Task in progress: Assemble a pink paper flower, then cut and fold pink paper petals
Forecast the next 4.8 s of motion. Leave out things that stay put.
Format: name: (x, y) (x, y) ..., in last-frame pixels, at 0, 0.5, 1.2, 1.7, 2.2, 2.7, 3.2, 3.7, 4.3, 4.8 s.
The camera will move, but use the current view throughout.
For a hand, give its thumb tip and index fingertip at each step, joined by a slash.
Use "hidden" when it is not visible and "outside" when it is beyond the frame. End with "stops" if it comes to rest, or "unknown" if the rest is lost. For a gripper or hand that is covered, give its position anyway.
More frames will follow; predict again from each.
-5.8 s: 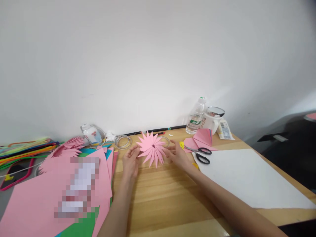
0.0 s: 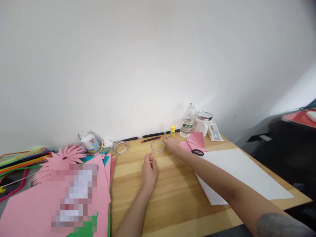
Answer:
black-handled scissors: (197, 153) (197, 153) (193, 154) (191, 154) (186, 160) (192, 158) (187, 139) (178, 150) (167, 162) (160, 165)
folded pink paper: (185, 145) (185, 145) (190, 146) (195, 142) (170, 138) (149, 150) (150, 134) (162, 131) (143, 140) (139, 132)
left hand: (155, 160)/(153, 154) (154, 160)/(155, 156) (177, 153)/(176, 150) (179, 149)/(177, 150) (150, 145)/(150, 142) (144, 152)/(141, 143) (145, 147)/(141, 138) (156, 154)/(153, 143) (140, 149)/(142, 148) (141, 151)/(141, 150)
right hand: (164, 146)/(164, 139) (192, 169)/(190, 171) (194, 158)/(188, 149) (195, 158)/(190, 153) (188, 159)/(185, 159) (190, 152)/(190, 152) (186, 135)/(181, 134) (171, 151)/(171, 149) (163, 168)/(159, 165) (157, 177)/(152, 167)

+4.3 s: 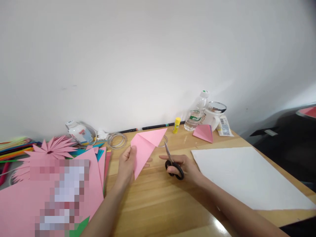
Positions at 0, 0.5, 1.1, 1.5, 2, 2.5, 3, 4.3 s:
black-handled scissors: (171, 162) (163, 167) (166, 168) stops
folded pink paper: (145, 146) (137, 140) (146, 139) (154, 143) stops
left hand: (139, 146)/(141, 144) (139, 148)/(139, 146) (145, 151)/(146, 157) (151, 156)/(150, 165) (152, 156)/(151, 168) (153, 158)/(153, 167) stops
right hand: (166, 170)/(161, 164) (159, 182)/(153, 168) (164, 181)/(157, 175) (163, 183)/(155, 175) (162, 181)/(155, 176) (162, 180)/(155, 174) (162, 180)/(155, 174) (161, 182)/(156, 175)

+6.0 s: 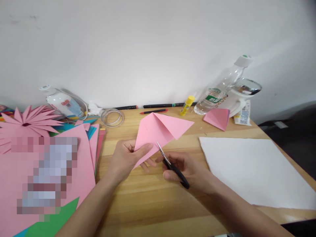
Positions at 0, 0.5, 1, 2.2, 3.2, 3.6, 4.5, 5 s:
folded pink paper: (156, 132) (156, 132) (155, 132) (155, 132) (157, 135) (157, 135) (151, 140) (156, 142)
left hand: (155, 146)/(155, 153) (156, 146)/(156, 153) (155, 147)/(155, 153) (154, 146)/(154, 153) (158, 149)/(157, 158) (159, 149)/(157, 158) (146, 141)/(151, 147) (152, 145)/(155, 146)
right hand: (163, 177)/(159, 166) (162, 178)/(158, 166) (162, 177)/(159, 167) (161, 176)/(157, 167) (160, 177)/(157, 163) (161, 178)/(157, 166) (160, 176)/(158, 167) (160, 176)/(164, 170)

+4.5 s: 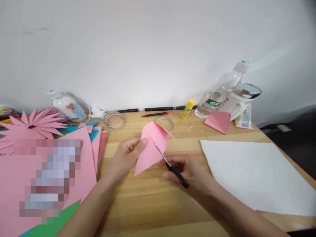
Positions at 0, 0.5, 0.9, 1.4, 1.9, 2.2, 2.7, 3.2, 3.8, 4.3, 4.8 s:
black-handled scissors: (170, 166) (170, 166) (170, 166) (170, 166) (170, 166) (166, 162) (162, 156) (167, 163) (153, 172) (167, 166) (169, 166)
folded pink paper: (153, 143) (158, 145) (158, 145) (158, 144) (154, 147) (152, 143) (147, 141) (152, 144) (143, 148) (153, 147) (154, 149)
large white sheet: (258, 175) (258, 175) (258, 175) (258, 175) (258, 175) (256, 174) (253, 179) (279, 202) (255, 190) stops
left hand: (148, 143)/(152, 149) (154, 148)/(156, 149) (154, 147)/(156, 149) (155, 148)/(156, 150) (155, 149)/(156, 152) (150, 145)/(150, 151) (147, 143)/(147, 150) (151, 145)/(150, 156) (144, 145)/(138, 157) (150, 147)/(150, 161) (153, 148)/(150, 162)
right hand: (162, 179)/(159, 170) (162, 179)/(166, 173) (161, 178)/(166, 174) (162, 180)/(163, 173) (161, 180)/(162, 173) (158, 177)/(163, 169) (155, 168)/(157, 164) (160, 178)/(162, 171) (140, 190)/(146, 179) (162, 181)/(159, 172) (164, 177)/(159, 168)

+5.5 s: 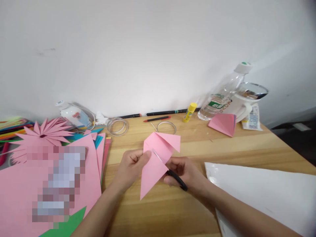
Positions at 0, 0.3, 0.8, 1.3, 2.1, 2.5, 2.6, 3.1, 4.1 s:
right hand: (165, 185)/(162, 177) (164, 187)/(160, 176) (163, 185)/(164, 179) (164, 187)/(161, 171) (163, 189)/(167, 171) (164, 187)/(163, 173) (164, 186)/(165, 175) (165, 185)/(166, 173) (167, 186)/(169, 173)

